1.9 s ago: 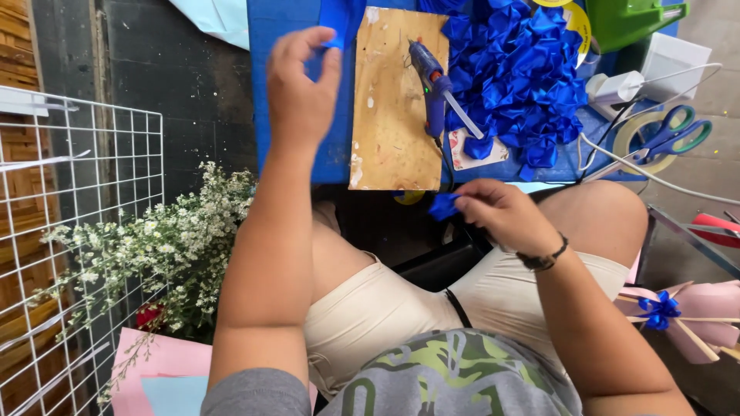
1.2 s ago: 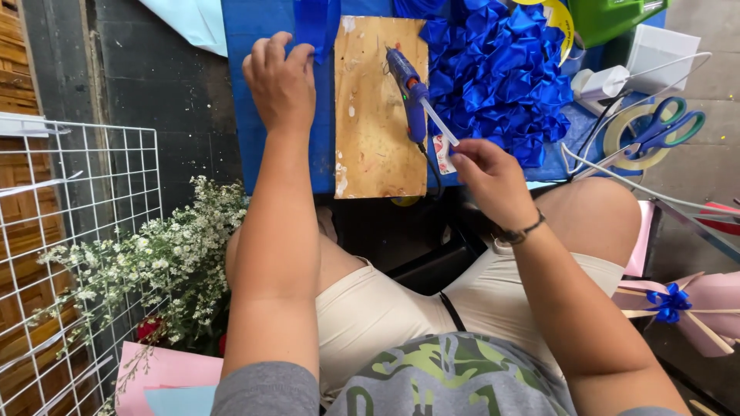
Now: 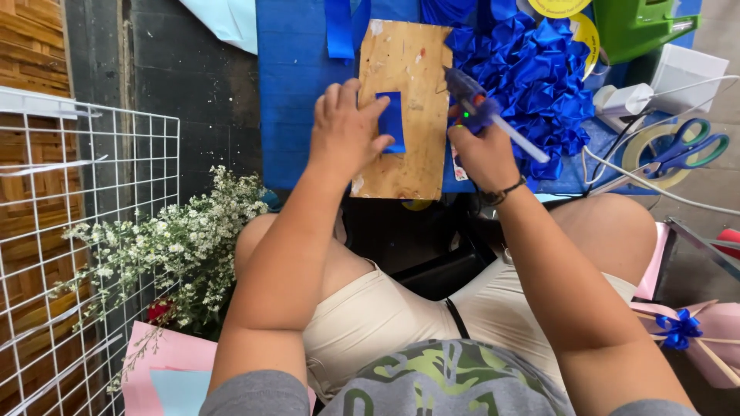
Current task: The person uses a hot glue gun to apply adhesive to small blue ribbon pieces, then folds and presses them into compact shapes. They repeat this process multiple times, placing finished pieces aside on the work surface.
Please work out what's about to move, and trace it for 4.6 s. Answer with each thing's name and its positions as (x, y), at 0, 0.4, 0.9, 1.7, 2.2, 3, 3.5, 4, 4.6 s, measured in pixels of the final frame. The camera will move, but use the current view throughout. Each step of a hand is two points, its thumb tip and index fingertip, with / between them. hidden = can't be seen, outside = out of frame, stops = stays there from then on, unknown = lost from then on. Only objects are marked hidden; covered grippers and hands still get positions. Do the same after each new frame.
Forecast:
blue hot glue gun: (472, 97) (460, 121) (516, 117) (463, 120) (437, 118) (437, 122) (440, 136) (448, 156) (434, 86)
blue satin ribbon piece: (391, 121) (393, 124) (430, 106) (393, 123) (392, 124) (394, 125) (393, 127) (394, 128) (393, 134)
left hand: (386, 142)/(383, 103) (396, 134)/(380, 90) (413, 98)/(422, 113) (400, 150)/(383, 108) (401, 152)/(388, 98) (397, 144)/(389, 100) (397, 145)/(389, 100) (397, 146)/(389, 99) (386, 120)/(382, 100)
right hand: (453, 137)/(449, 123) (454, 145)/(455, 142) (498, 145)/(493, 145) (445, 144)/(456, 143) (421, 136)/(433, 122) (417, 144)/(433, 125) (421, 156)/(435, 136) (428, 176)/(423, 151) (422, 110)/(431, 104)

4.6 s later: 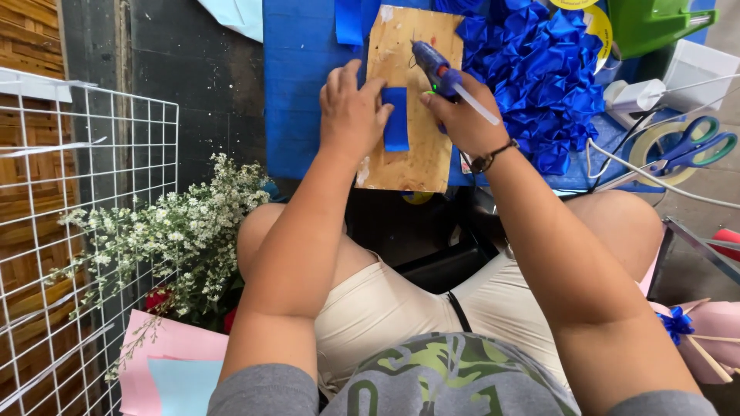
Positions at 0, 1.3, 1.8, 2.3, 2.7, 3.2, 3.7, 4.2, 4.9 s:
blue satin ribbon piece: (395, 119) (410, 127) (397, 141) (394, 145) (396, 145) (405, 140) (409, 137) (420, 129) (425, 107)
left hand: (388, 106)/(384, 85) (391, 96)/(404, 96) (380, 131)/(400, 131) (380, 133)/(398, 132) (381, 136)/(401, 132) (391, 144)/(406, 140) (390, 144)/(391, 152) (405, 127)/(403, 120) (418, 105)/(408, 71)
right hand: (425, 96)/(434, 90) (440, 115)/(439, 117) (427, 137)/(417, 126) (424, 146)/(415, 143) (428, 147)/(414, 142) (431, 151)/(415, 140) (430, 149)/(424, 137) (444, 148)/(438, 128) (438, 143)/(432, 146)

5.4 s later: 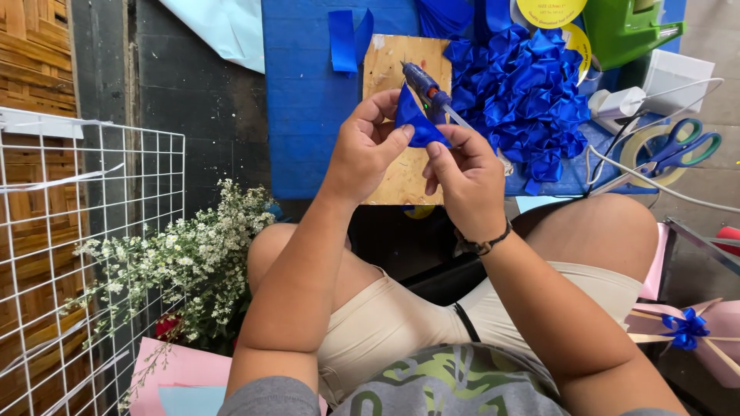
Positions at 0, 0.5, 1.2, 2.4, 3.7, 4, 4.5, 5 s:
blue satin ribbon piece: (416, 121) (417, 117) (403, 118) (430, 124) (423, 126) (420, 123) (425, 130) (432, 120)
left hand: (411, 127)/(408, 93) (429, 141)/(410, 90) (411, 132)/(399, 83) (424, 145)/(415, 86) (427, 138)/(420, 104) (428, 138)/(415, 102) (430, 149)/(422, 106) (431, 137)/(416, 98)
right hand: (435, 145)/(434, 133) (440, 136)/(437, 141) (445, 149)/(443, 135) (431, 138)/(447, 138) (453, 123)/(440, 125) (454, 131)/(432, 126) (439, 141)/(439, 120) (443, 126)/(438, 145)

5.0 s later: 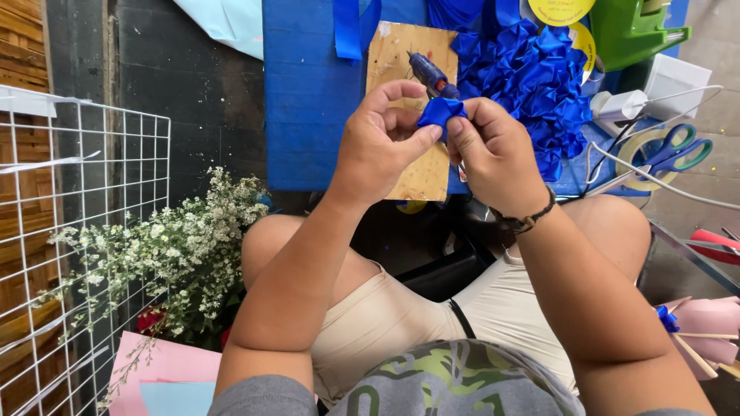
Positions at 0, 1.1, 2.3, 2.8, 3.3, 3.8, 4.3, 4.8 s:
blue hot glue gun: (434, 79) (434, 79) (434, 79) (434, 79) (435, 81) (449, 107) (441, 114) (441, 118)
blue satin ribbon piece: (347, 29) (347, 29) (347, 29) (353, 28) (407, 117) (398, 125) stops
left hand: (439, 130)/(425, 90) (443, 138)/(426, 93) (333, 63)/(335, 36) (343, 47)/(350, 42) (391, 117)/(390, 104) (392, 146)/(384, 100) stops
right hand: (451, 119)/(445, 139) (470, 115)/(457, 126) (509, 152)/(504, 151) (491, 154)/(484, 151) (415, 113)/(442, 98) (453, 135)/(456, 122) (440, 134)/(451, 122) (436, 135)/(453, 124)

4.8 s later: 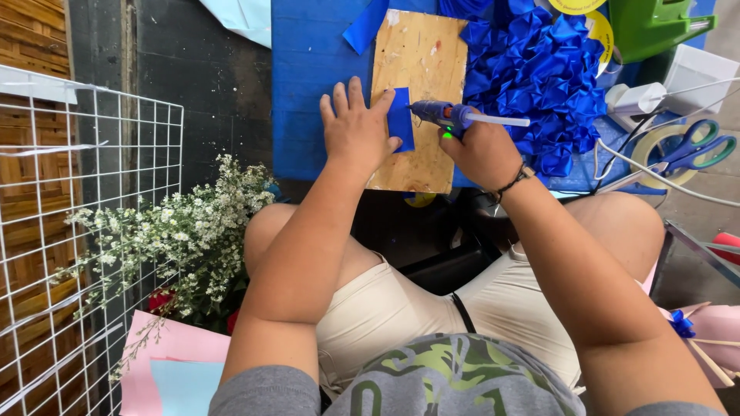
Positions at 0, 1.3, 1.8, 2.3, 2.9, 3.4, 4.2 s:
blue hot glue gun: (444, 114) (464, 142) (449, 80) stops
blue satin ribbon piece: (400, 119) (398, 121) (398, 124) (397, 134) (406, 150) stops
left hand: (396, 142)/(388, 93) (398, 142)/(389, 89) (385, 106)/(385, 87) (405, 110)/(402, 106) (407, 135)/(411, 129) (390, 141)/(405, 141) (390, 143)/(405, 141)
right hand: (439, 131)/(457, 120) (462, 163)/(462, 146) (440, 105)/(448, 120) (461, 127)/(464, 110) (432, 146)/(428, 137) (428, 159)/(421, 153) (432, 169)/(420, 154)

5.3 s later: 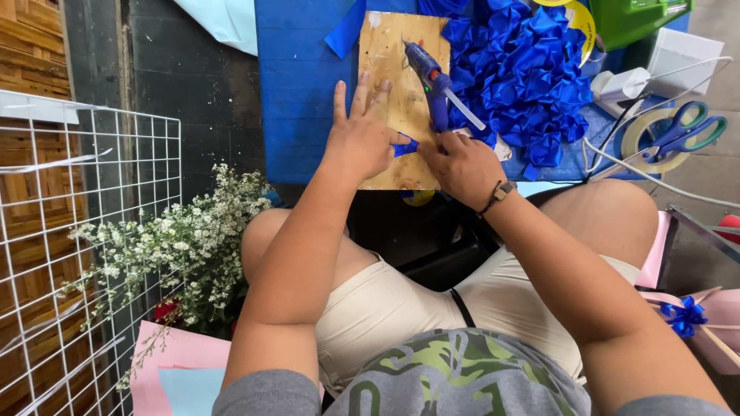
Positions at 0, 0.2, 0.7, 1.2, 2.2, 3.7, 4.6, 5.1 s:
blue satin ribbon piece: (405, 147) (405, 148) (406, 145) (406, 141) (419, 106) (418, 89) (432, 87) (443, 97)
left hand: (392, 150)/(398, 145) (394, 149)/(402, 144) (393, 148)/(409, 140) (407, 129)/(410, 120) (410, 114)/(414, 87) (434, 115)/(413, 68) (434, 114)/(420, 63) (438, 120)/(425, 64)
right hand: (432, 158)/(422, 147) (435, 157)/(424, 145) (426, 161)/(420, 148) (457, 159)/(450, 142) (438, 128)/(449, 97) (449, 110)/(444, 117) (451, 114)/(452, 113) (442, 113)/(453, 104)

